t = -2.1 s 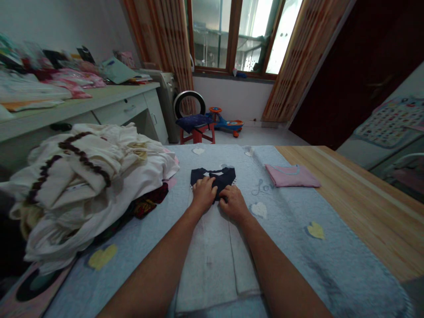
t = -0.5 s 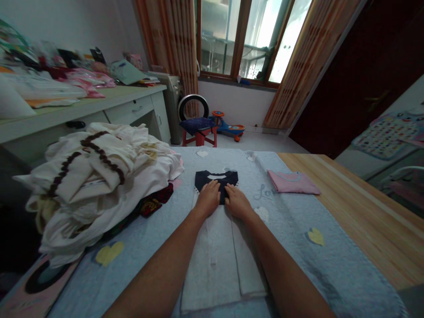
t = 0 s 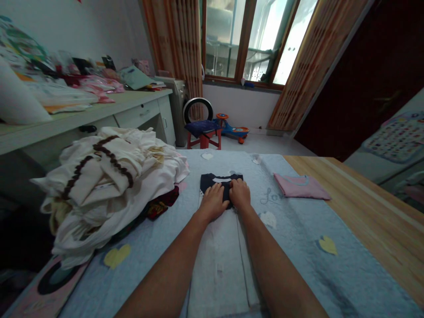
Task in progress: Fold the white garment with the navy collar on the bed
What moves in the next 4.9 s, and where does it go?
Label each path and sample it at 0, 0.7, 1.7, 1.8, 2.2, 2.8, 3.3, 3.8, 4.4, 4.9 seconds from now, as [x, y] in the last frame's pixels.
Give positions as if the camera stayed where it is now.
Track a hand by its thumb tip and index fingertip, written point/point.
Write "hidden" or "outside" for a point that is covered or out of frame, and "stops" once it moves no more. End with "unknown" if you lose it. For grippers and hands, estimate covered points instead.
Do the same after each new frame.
left hand: [227, 201]/[224, 187] [221, 196]/[220, 186] stops
right hand: [233, 188]/[230, 186] [228, 188]/[224, 182] [225, 189]/[223, 181] [225, 189]/[224, 181] [227, 188]/[226, 181] [227, 187]/[228, 179] [225, 188]/[222, 185] [225, 189]/[221, 182] [226, 187]/[226, 180] [235, 186]/[233, 181]

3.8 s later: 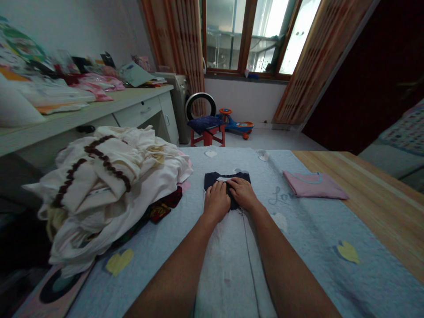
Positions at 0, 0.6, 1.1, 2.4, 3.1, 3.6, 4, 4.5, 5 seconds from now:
right hand: [230, 189]/[226, 182] [232, 187]/[231, 179] [241, 186]/[239, 180] [236, 185]/[240, 176] [239, 184]/[237, 180] [230, 191]/[234, 188] [229, 191]/[234, 188] [232, 194]/[234, 188] [232, 197]/[232, 189]

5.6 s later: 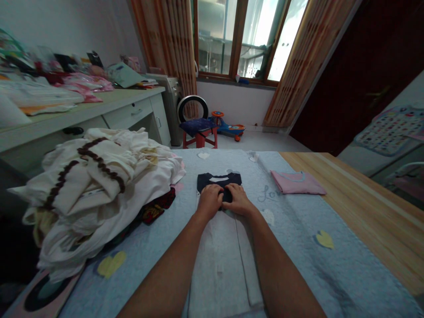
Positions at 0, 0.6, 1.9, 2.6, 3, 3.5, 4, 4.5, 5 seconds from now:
left hand: [220, 193]/[224, 191] [222, 196]/[223, 192] [225, 196]/[224, 190] [223, 197]/[223, 187] [223, 196]/[222, 187] [224, 197]/[222, 186] [224, 197]/[223, 186] [224, 196]/[222, 186] [231, 198]/[222, 186]
right hand: [223, 203]/[224, 188] [226, 201]/[222, 190] [230, 192]/[227, 186] [230, 187]/[223, 184] [224, 190]/[222, 182] [227, 186]/[229, 178] [228, 185]/[233, 176] [239, 181]/[234, 178] [238, 186]/[234, 180]

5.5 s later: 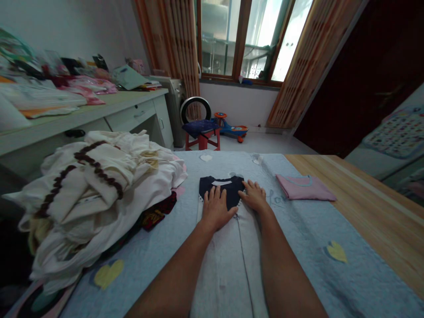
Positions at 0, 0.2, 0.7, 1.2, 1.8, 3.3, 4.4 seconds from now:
left hand: [236, 207]/[225, 190] [236, 207]/[225, 190] [236, 207]/[226, 190] [236, 207]/[225, 190] [214, 196]/[215, 186] [213, 192]/[212, 181] [211, 193]/[212, 185]
right hand: [239, 192]/[242, 182] [240, 189]/[243, 181] [237, 190]/[234, 182] [236, 189]/[238, 180] [225, 194]/[221, 190] [217, 206]/[217, 193] [217, 207]/[218, 193]

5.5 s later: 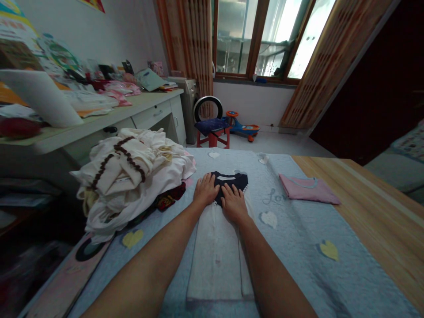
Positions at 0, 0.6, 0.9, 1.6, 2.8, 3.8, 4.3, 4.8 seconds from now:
left hand: [217, 185]/[214, 175] [218, 186]/[214, 176] [217, 185]/[214, 176] [211, 184]/[214, 179] [217, 204]/[218, 206] [212, 207]/[218, 204] [213, 211]/[223, 205] [218, 209]/[224, 202]
right hand: [222, 198]/[221, 187] [223, 202]/[221, 188] [220, 199]/[221, 188] [223, 202]/[222, 189] [223, 202]/[221, 189] [227, 205]/[222, 202] [229, 207]/[226, 191] [232, 200]/[230, 198]

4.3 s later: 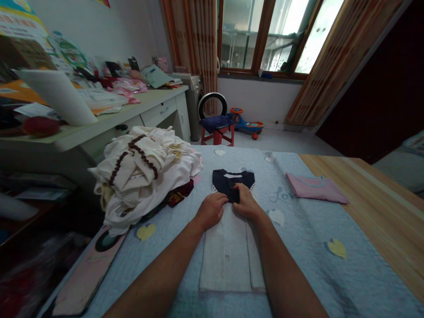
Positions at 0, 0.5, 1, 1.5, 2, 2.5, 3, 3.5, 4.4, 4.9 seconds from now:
left hand: [221, 208]/[230, 202] [226, 206]/[231, 199] [231, 202]/[234, 202] [228, 201]/[234, 201] [232, 192]/[234, 184] stops
right hand: [236, 204]/[233, 189] [239, 197]/[237, 195] [244, 190]/[245, 192] [238, 195]/[237, 198] [243, 193]/[236, 189] [239, 199]/[234, 193] [238, 200]/[235, 200] [239, 197]/[235, 192] [245, 194]/[242, 184] [234, 195]/[239, 184]

